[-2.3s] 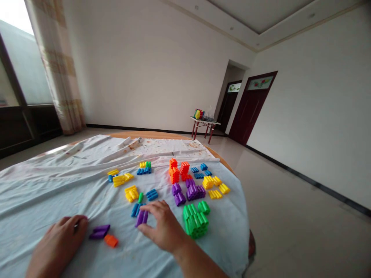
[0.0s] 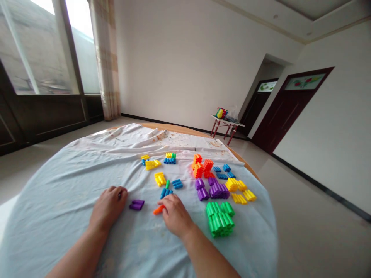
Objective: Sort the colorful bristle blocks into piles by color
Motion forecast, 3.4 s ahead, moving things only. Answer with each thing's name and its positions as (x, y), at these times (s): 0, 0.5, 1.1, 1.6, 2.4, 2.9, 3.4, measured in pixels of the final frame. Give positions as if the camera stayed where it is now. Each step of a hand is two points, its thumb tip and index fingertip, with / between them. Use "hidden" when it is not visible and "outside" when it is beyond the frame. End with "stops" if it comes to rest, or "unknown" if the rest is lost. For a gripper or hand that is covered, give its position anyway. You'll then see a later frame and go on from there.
purple two-tube block: (137, 205) (137, 205) (137, 205) (214, 185) (213, 176) (213, 179) (212, 179)
right hand: (165, 209)/(157, 204) (161, 209)/(158, 206) (138, 211)/(137, 203) (210, 184)/(209, 179) (215, 176)/(215, 176) (215, 175)/(215, 176) (169, 202)/(169, 196)

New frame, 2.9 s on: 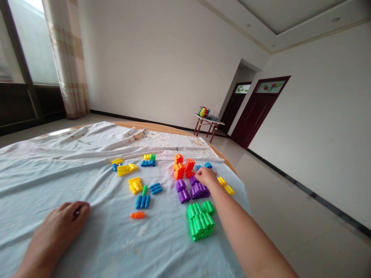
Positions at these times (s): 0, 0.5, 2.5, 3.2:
single orange block: (138, 215) (138, 215) (193, 173) hidden
right hand: (197, 175)/(196, 177) (144, 214)/(144, 207) (196, 168)/(196, 172) (127, 192)/(125, 184)

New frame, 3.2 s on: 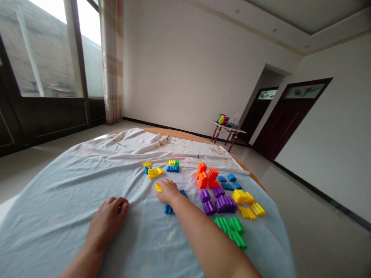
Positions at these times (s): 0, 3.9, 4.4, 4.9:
yellow two-tube block: (158, 187) (153, 218) stops
blue three-tube block: (169, 208) (169, 208) (172, 209) (171, 218)
right hand: (158, 193)/(155, 186) (239, 184)/(234, 181) (169, 217)/(173, 208) (174, 229)/(171, 212)

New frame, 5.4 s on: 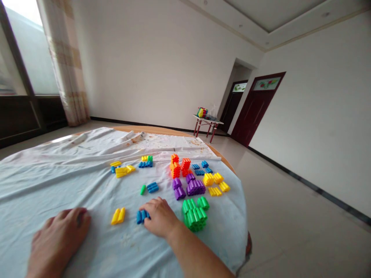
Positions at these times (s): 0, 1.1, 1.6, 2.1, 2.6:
blue three-tube block: (143, 216) (174, 179) (197, 163) (194, 165) (195, 166)
right hand: (146, 220)/(139, 212) (175, 187)/(177, 174) (198, 165)/(199, 163) (195, 160)/(196, 158) (156, 192)/(146, 188)

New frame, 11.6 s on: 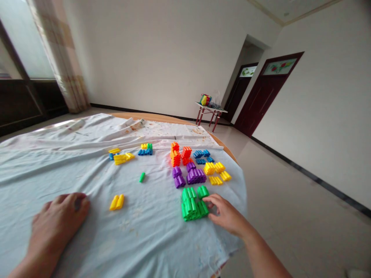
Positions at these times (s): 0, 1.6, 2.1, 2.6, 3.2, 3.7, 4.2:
yellow and green block bunch: (146, 146) (138, 147) (140, 152) (140, 149) (138, 148) (141, 144) (115, 182)
left hand: (85, 199)/(83, 198) (79, 204)/(87, 204) stops
right hand: (212, 216)/(202, 202) (137, 152)/(140, 148) (142, 157)/(144, 153) (141, 153)/(146, 150) (141, 152)/(143, 149) (145, 145)/(145, 143) (108, 158)/(115, 153)

